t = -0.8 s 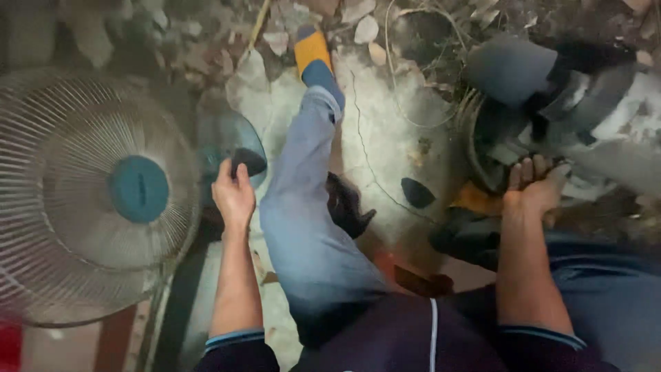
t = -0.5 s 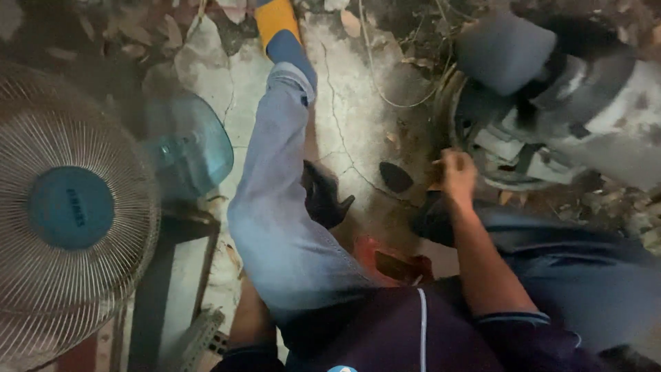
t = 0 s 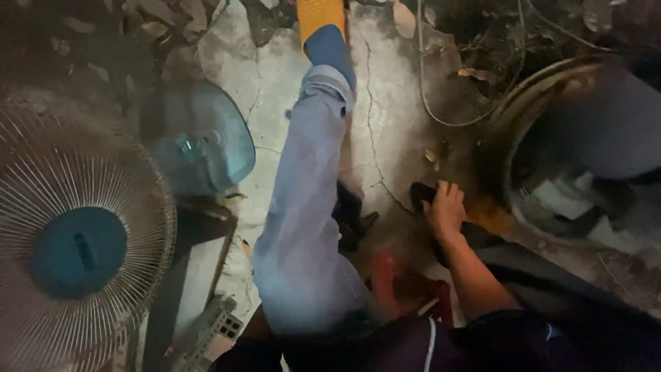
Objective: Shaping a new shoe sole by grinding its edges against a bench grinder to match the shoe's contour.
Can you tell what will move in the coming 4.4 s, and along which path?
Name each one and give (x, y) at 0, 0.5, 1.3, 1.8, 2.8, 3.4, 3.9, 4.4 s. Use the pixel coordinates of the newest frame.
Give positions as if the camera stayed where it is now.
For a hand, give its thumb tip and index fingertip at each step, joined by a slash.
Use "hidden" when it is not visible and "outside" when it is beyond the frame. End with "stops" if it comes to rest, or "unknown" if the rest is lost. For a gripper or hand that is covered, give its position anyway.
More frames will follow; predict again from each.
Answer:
black leather shoe: (351, 219) (351, 212) outside (378, 223) (373, 301) (316, 338) outside outside
black rubber sole piece: hidden hidden outside (352, 265) hidden hidden hidden hidden
black rubber sole piece: (423, 196) (424, 194) outside (373, 288) outside outside hidden hidden
left hand: (274, 221)/(273, 216) (266, 216)/(266, 214) outside (360, 293)/(359, 280) (322, 370)/outside outside outside unknown
right hand: (424, 204)/(441, 184) (423, 205)/(440, 187) (422, 362)/(431, 324) (370, 296)/(387, 283) unknown

